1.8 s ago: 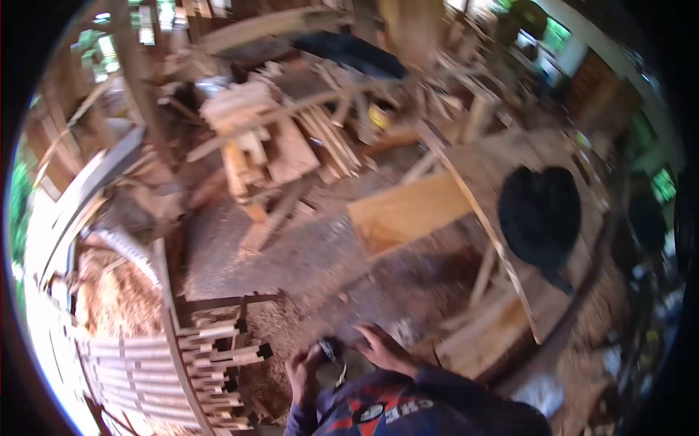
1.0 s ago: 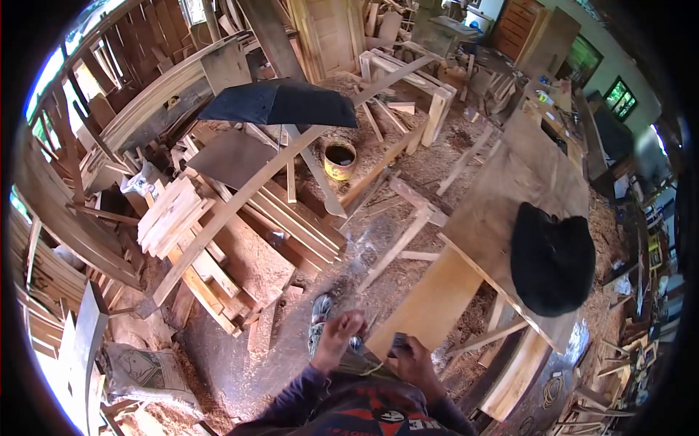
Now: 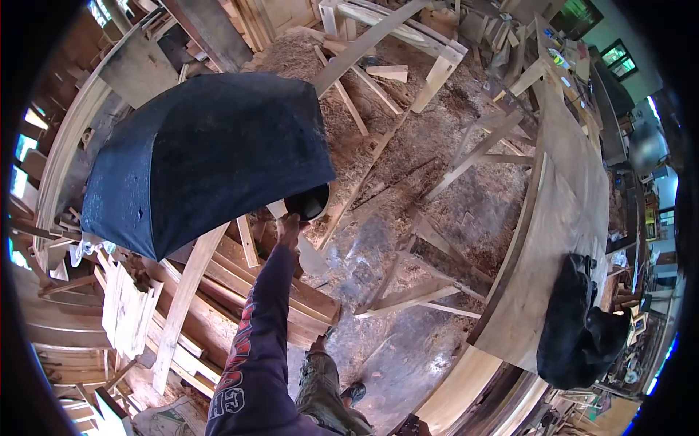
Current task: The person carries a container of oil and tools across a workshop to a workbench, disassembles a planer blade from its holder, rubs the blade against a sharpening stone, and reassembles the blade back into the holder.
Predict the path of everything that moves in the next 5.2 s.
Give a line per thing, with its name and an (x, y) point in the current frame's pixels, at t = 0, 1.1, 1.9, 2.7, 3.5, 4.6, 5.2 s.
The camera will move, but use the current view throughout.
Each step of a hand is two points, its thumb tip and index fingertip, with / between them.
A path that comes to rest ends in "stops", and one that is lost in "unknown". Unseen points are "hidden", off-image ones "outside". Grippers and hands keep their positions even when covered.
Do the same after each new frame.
yellow oil bucket: (307, 202) (400, 418) outside outside outside outside outside
gray sharpening stone: hidden (378, 422) outside outside outside outside outside
metal planer blade: (410, 423) hidden hidden outside outside hidden hidden
left hand: (297, 214)/(301, 213) (358, 417)/(367, 401) outside outside outside/(498, 435) outside outside/(470, 429)
right hand: (407, 428)/(407, 423) outside outside stops

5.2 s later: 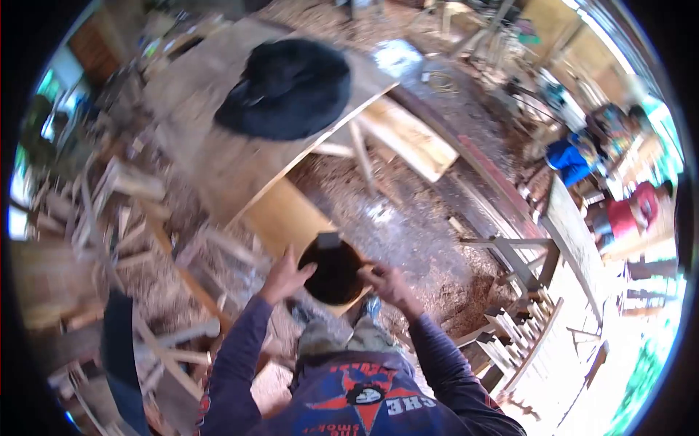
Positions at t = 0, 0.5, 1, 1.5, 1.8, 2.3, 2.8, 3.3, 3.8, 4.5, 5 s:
yellow oil bucket: (333, 271) (390, 276) (493, 230) (512, 159) (499, 114) (454, 64) (428, 25) (401, 11) outside outside outside
gray sharpening stone: (328, 240) (385, 245) (492, 207) (507, 140) (490, 98) (442, 54) (416, 17) (389, 4) outside outside outside
left hand: (308, 264)/(298, 244) (363, 281)/(366, 278) (473, 229)/(474, 225) (499, 155)/(500, 157) (492, 115)/(491, 116) (453, 68)/(451, 68) (430, 27)/(427, 28) (404, 10)/(401, 11) outside outside outside
right hand: (361, 274)/(363, 264) (416, 284)/(413, 270) (516, 239)/(512, 232) (547, 191)/(542, 196) (546, 160)/(539, 167) (522, 112)/(520, 115) (519, 94)/(523, 105) (466, 44)/(470, 48) (431, 6)/(433, 9) outside outside

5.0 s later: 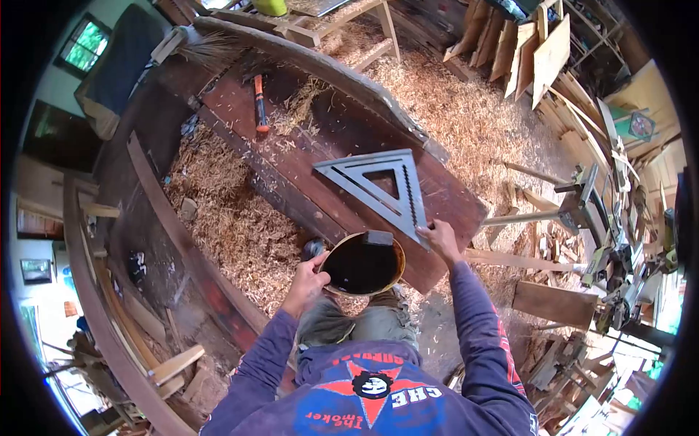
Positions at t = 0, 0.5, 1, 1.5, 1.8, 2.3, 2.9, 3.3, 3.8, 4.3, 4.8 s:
yellow oil bucket: (363, 264) (354, 215) (379, 222) (379, 222) (396, 228) (423, 215) (490, 209) (515, 139) (554, 67) (590, 87) (622, 136)
gray sharpening stone: (378, 238) (378, 197) (396, 196) (398, 195) (403, 205) (427, 187) (489, 181) (517, 110) (564, 49) (601, 78) (632, 132)
metal planer blade: hidden hidden (398, 332) (434, 346) (460, 399) (544, 334) (593, 250) (595, 171) (610, 138) (619, 135) (641, 172)
metal planer blade: hidden hidden hidden (434, 346) (460, 399) (545, 334) (594, 250) (595, 171) (610, 138) (619, 135) (641, 172)
left hand: (328, 279)/(338, 255) (319, 206)/(337, 192) (349, 217)/(358, 202) (347, 229)/(353, 227) (372, 244)/(376, 244) (412, 237)/(416, 235) (494, 231)/(494, 224) (522, 146)/(519, 140) (550, 63)/(551, 62) (585, 79)/(586, 82) (618, 125)/(618, 127)
right hand: (419, 229)/(428, 231) (417, 207)/(426, 210) (414, 325)/(411, 321) (441, 344)/(440, 340) (467, 394)/(465, 393) (549, 329)/(549, 326) (597, 243)/(593, 242) (595, 165)/(592, 165) (611, 135)/(608, 136) (620, 139)/(616, 139) (642, 176)/(640, 176)

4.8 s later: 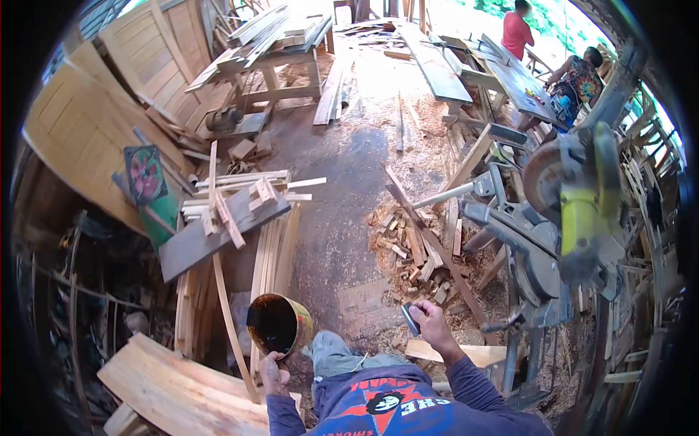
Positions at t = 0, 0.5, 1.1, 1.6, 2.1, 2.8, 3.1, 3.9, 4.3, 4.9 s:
yellow oil bucket: (280, 325) (322, 132) (396, 61) (429, 52) stops
gray sharpening stone: (255, 315) (310, 109) (392, 47) (428, 42) stops
metal planer blade: (411, 319) (420, 177) (438, 100) (441, 85) (441, 75) stops
metal planer blade: (411, 319) (420, 174) (438, 98) (441, 84) (439, 74) stops
left hand: (279, 354)/(279, 348) (311, 145)/(312, 142) (385, 61)/(387, 61) (419, 49)/(421, 50) (423, 46)/(424, 49) (383, 59)/(382, 62) (387, 57)/(386, 60) (432, 41)/(431, 42) (432, 35)/(435, 40) (433, 43)/(432, 46)
right hand: (411, 307)/(408, 309) (424, 165)/(423, 166) (439, 94)/(440, 95) (442, 80)/(444, 82) (444, 72)/(447, 73) (431, 65)/(431, 68) (430, 56)/(431, 58) (435, 41)/(437, 43) (435, 41)/(439, 42) (440, 75)/(445, 77)

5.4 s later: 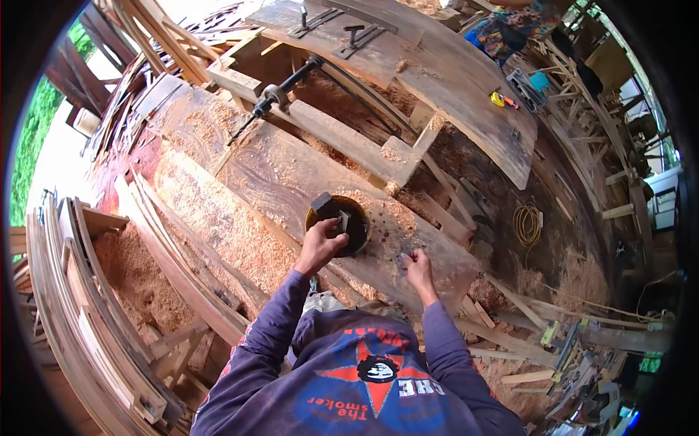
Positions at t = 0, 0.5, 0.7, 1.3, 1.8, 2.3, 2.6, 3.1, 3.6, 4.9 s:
black blade holder: (343, 223) (348, 235) (348, 233) (363, 243) (378, 242) (390, 247) (394, 237) (401, 242) (395, 243) (398, 261)
metal planer blade: (406, 257) (387, 230) (399, 235) (397, 241) (400, 251) (403, 248) (404, 247) (415, 252) (428, 259) (406, 263)
left hand: (346, 235)/(340, 221) (350, 237)/(352, 222) (347, 227)/(354, 218) (361, 238)/(367, 226) (374, 237)/(379, 220) (387, 249)/(392, 226) (393, 253)/(389, 222) (400, 263)/(398, 228) (395, 255)/(393, 223) (393, 285)/(393, 263)
right hand: (401, 256)/(405, 256) (395, 232)/(395, 228) (403, 230)/(401, 227) (396, 240)/(394, 230) (403, 255)/(404, 244) (408, 255)/(410, 248) (409, 252)/(415, 246) (412, 261)/(418, 258) (432, 265)/(458, 238) (421, 268)/(417, 256)

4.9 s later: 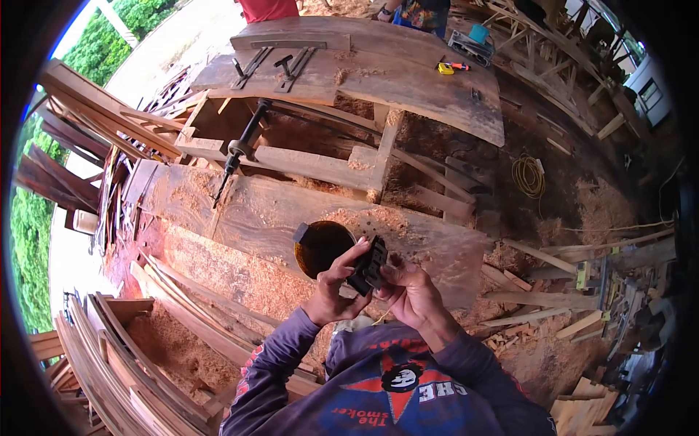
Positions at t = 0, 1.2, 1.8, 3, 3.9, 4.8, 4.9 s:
black blade holder: (366, 267) (360, 272) (369, 265) (370, 262) (368, 265) (347, 269) (345, 272)
metal planer blade: (375, 266) (368, 271) (376, 268) (376, 273) (368, 275) (345, 274) (343, 276)
left hand: (372, 290)/(354, 271) (356, 293)/(356, 283) (372, 278)/(361, 244) (364, 270)/(355, 244) (364, 272)/(361, 245) (334, 269)/(344, 257) (333, 272)/(342, 262)
right hand: (390, 266)/(386, 256) (379, 271)/(374, 256) (385, 271)/(395, 242) (378, 276)/(395, 265) (370, 283)/(392, 261) (408, 265)/(414, 257) (405, 269)/(412, 257)

